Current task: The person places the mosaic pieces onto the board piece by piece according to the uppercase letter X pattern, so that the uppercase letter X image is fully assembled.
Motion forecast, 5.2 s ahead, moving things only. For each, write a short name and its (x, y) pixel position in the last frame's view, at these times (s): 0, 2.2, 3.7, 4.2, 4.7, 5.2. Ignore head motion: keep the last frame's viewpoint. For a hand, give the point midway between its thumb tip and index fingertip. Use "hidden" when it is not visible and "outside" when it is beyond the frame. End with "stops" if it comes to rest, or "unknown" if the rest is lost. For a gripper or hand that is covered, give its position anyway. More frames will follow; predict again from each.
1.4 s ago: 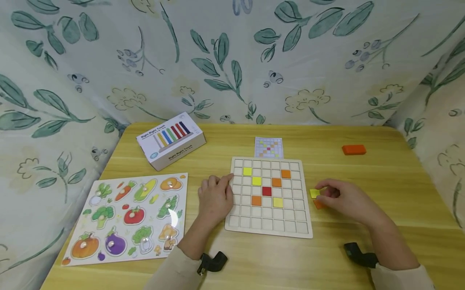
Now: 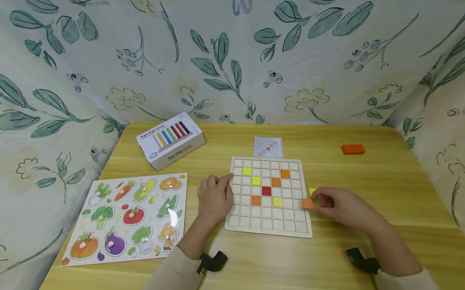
orange square mosaic tile: (308, 204) (245, 210) stops
yellow square mosaic tile: (313, 193) (313, 193) (313, 192) (303, 199) (289, 212) (289, 214)
right hand: (315, 208) (271, 206) (320, 195) (310, 202) (296, 216) (296, 218)

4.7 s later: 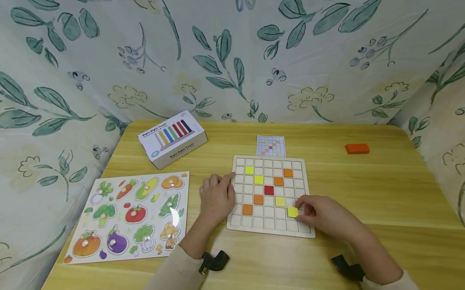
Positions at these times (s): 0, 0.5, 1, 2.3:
right hand: (299, 216) (299, 218) (276, 220) (263, 209)

